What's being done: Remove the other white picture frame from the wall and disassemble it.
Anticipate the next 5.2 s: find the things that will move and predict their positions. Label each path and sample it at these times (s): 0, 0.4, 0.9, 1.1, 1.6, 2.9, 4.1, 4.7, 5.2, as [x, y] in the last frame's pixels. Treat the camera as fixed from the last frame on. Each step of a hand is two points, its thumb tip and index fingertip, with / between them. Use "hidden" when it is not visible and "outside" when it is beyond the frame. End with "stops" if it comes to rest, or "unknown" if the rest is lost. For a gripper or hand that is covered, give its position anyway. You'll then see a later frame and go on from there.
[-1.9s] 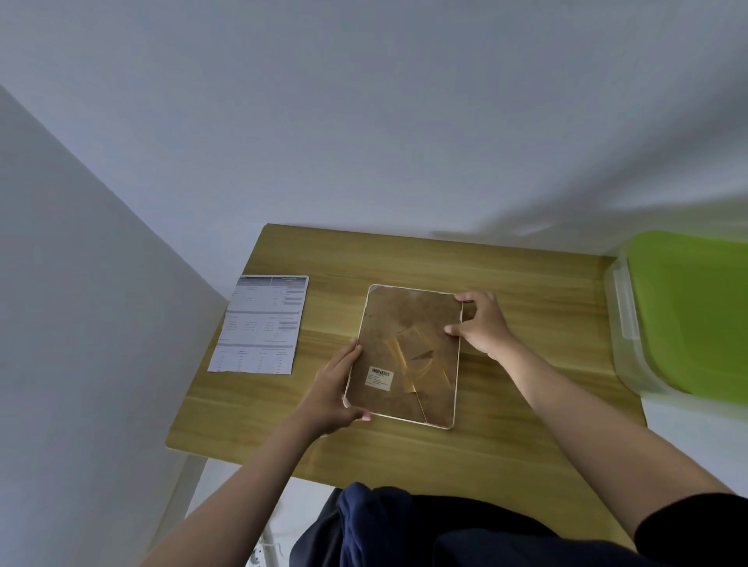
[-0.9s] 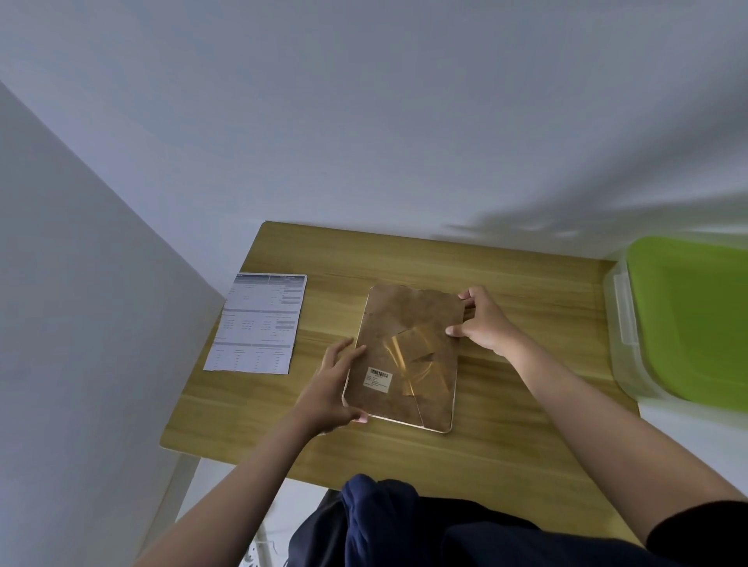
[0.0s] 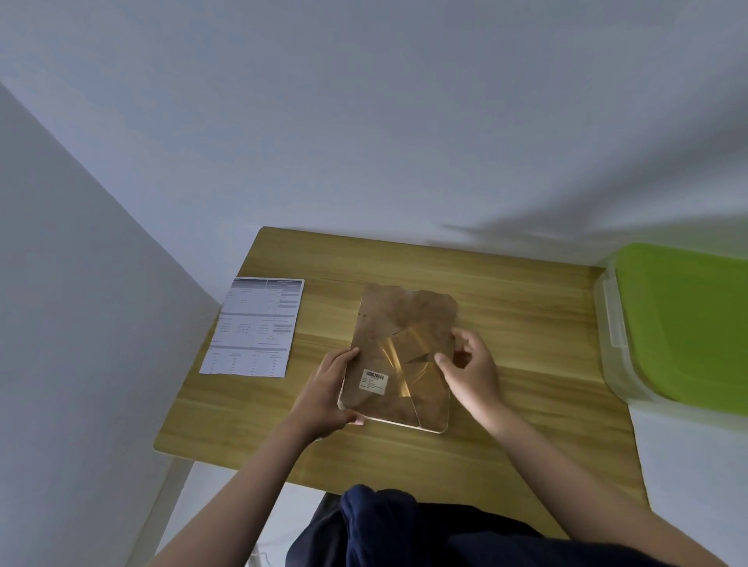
small white picture frame: [395, 365] [370, 345] stops
brown backing board: [401, 355] [378, 344] [413, 320] [471, 333] [507, 354] [505, 342] stops
printed specification sheet: hidden hidden [362, 345] [362, 345] [362, 345] [374, 346] [475, 391] [678, 510] [690, 491]
left hand: [367, 422]/[356, 347] [345, 410]/[334, 337] [373, 371]/[368, 313] [430, 382]/[425, 322] [470, 395]/[462, 339] [354, 374]/[331, 352] [431, 420]/[431, 403] [630, 527]/[620, 495] [668, 523]/[639, 469]
right hand: [437, 354]/[451, 330] [415, 359]/[423, 322] [457, 336]/[463, 303] [507, 343]/[519, 320] [529, 367]/[550, 342] [412, 337]/[412, 325] [528, 395]/[527, 370] [745, 521]/[742, 493] [728, 486]/[729, 458]

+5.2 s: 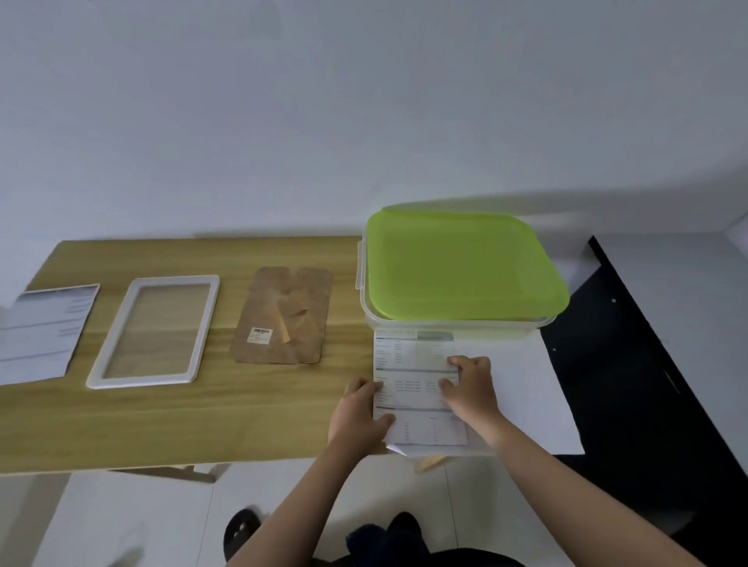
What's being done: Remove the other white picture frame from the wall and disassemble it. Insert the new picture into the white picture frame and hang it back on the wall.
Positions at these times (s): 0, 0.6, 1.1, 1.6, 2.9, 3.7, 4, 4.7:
brown backing board: [284, 314] [284, 314] [284, 314] [284, 314] [284, 314] [278, 312] [280, 311] [168, 326]
truck picture with printed back: [42, 333] [42, 333] [42, 333] [39, 336] [156, 330] [140, 319] stops
left hand: [391, 415]/[380, 381] [369, 399]/[363, 382] [85, 350]/[85, 345] outside [110, 361]/[120, 344] [252, 329]/[249, 310] [246, 325]/[244, 302] [130, 345]/[129, 324]
right hand: [444, 379]/[450, 359] [436, 376]/[436, 353] [169, 333]/[158, 323] [51, 341]/[68, 323] [175, 344]/[193, 328] [300, 318]/[323, 305] [298, 318]/[320, 304] [189, 329]/[216, 311]

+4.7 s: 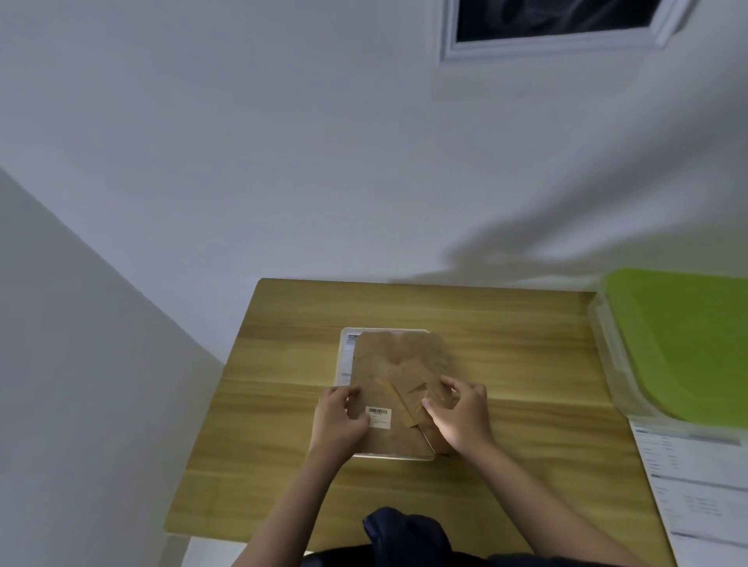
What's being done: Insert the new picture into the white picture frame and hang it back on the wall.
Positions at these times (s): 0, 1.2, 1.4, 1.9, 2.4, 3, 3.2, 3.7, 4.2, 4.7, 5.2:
small white picture frame: [380, 392] [380, 392] [380, 392] [379, 391] [379, 392] [379, 391] [380, 393] [375, 351] [342, 306] [407, 295] [622, 225]
brown backing board: [402, 393] [382, 394] [382, 394] [381, 390] [382, 391] [381, 392] [382, 395] [379, 352] [360, 303] hidden hidden
truck picture with printed back: [347, 360] hidden hidden hidden hidden hidden hidden hidden hidden [410, 289] [628, 222]
left hand: [369, 411]/[359, 384] [346, 405]/[337, 389] [345, 404]/[339, 380] [339, 423]/[339, 378] [340, 443]/[340, 376] [338, 411]/[348, 336] [336, 414]/[339, 342] [339, 368]/[322, 308] [352, 320]/[344, 271] [442, 328]/[439, 296] [508, 263]/[539, 234]
right hand: [425, 399]/[441, 376] [404, 415]/[416, 382] [402, 414]/[421, 366] [399, 428]/[418, 359] [401, 432]/[419, 361] [397, 407]/[414, 334] [397, 407]/[415, 336] [399, 353]/[409, 307] [364, 274]/[363, 233] [463, 255]/[469, 219] [715, 178]/[731, 125]

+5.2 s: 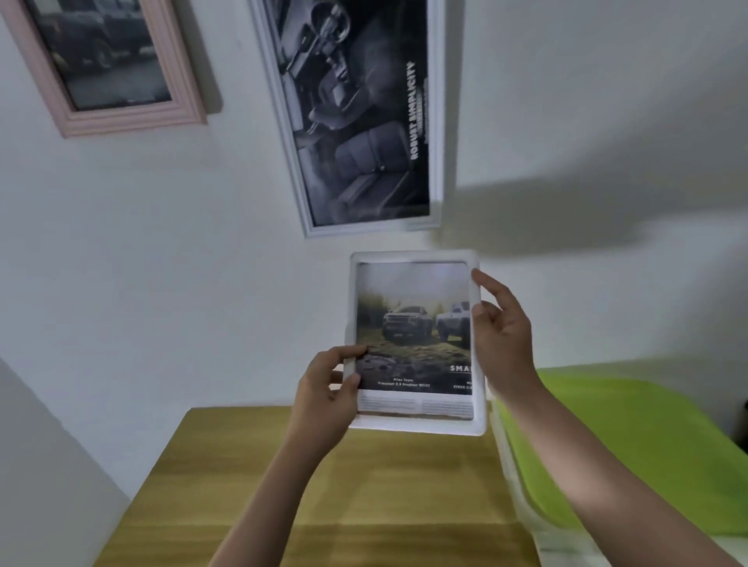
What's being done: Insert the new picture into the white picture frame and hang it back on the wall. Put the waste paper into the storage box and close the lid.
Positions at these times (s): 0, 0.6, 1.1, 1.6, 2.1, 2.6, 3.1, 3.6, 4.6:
small white picture frame: [415, 341] outside outside outside outside outside hidden hidden hidden
truck picture with printed back: [415, 339] outside outside outside outside hidden hidden hidden hidden
green box lid: [625, 450] [625, 450] [625, 450] [625, 450] [625, 450] [625, 450] [592, 452] [600, 453] [362, 462]
left hand: [352, 375]/[368, 350] [506, 80]/[526, 33] outside [557, 8]/outside [560, 196]/[563, 152] [565, 437]/[545, 403] [562, 479]/[536, 449] [561, 477]/[536, 444] [254, 509]/[265, 470]
right hand: [478, 305]/[471, 273] outside outside outside [685, 218]/[699, 178] [729, 462]/outside [715, 484]/[747, 462] [731, 486]/outside [421, 491]/[461, 463]

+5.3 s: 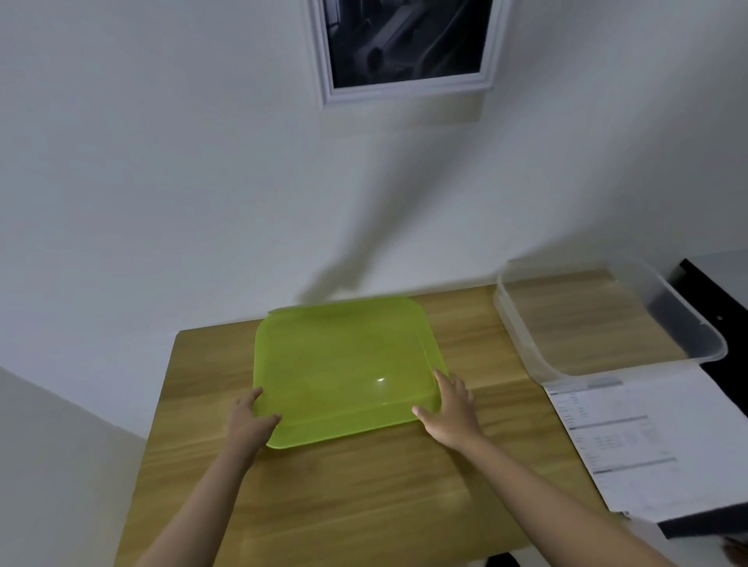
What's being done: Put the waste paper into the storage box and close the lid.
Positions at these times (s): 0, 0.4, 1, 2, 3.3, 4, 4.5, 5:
printed specification sheet: [614, 438] [614, 438] [618, 442] [721, 448] [556, 320] [556, 326] stops
large blank white paper: [684, 438] [684, 438] [684, 438] outside [609, 311] [606, 321] stops
left hand: [280, 421]/[263, 393] [434, 427]/[416, 400] [615, 468]/[588, 442] [726, 503]/[706, 454] [548, 336]/[534, 313] [573, 322]/[551, 301] [459, 378]/[444, 362] [295, 408]/[279, 394]
right hand: [413, 405]/[437, 368] [530, 430]/[529, 411] [691, 496]/[693, 478] outside [596, 345]/[588, 337] [610, 324]/[606, 312] [518, 366]/[511, 353] [423, 368]/[429, 347]

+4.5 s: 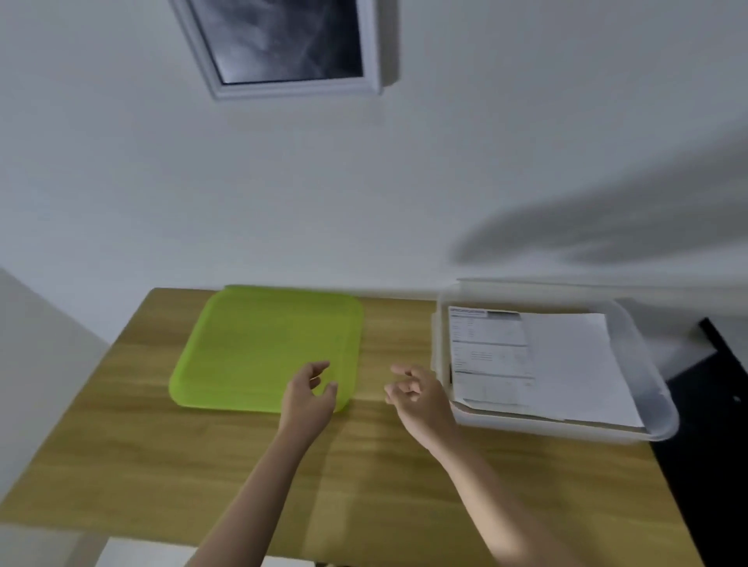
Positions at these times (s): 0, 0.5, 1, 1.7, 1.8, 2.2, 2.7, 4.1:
green box lid: [271, 347] [276, 352] [285, 350] [490, 361] [522, 363] [539, 361] [527, 359] [529, 361]
left hand: [334, 384]/[330, 365] [201, 375]/[196, 359] [201, 369]/[195, 350] [405, 367]/[399, 334] [436, 370]/[429, 337] [469, 370]/[458, 338] [463, 372]/[454, 339] [463, 385]/[448, 346]
right hand: [390, 386]/[389, 372] [326, 367]/[345, 348] [330, 351]/[352, 332] [575, 370]/[592, 351] [611, 375]/[624, 358] [626, 365]/[637, 352] [611, 365]/[625, 348] [613, 376]/[628, 360]

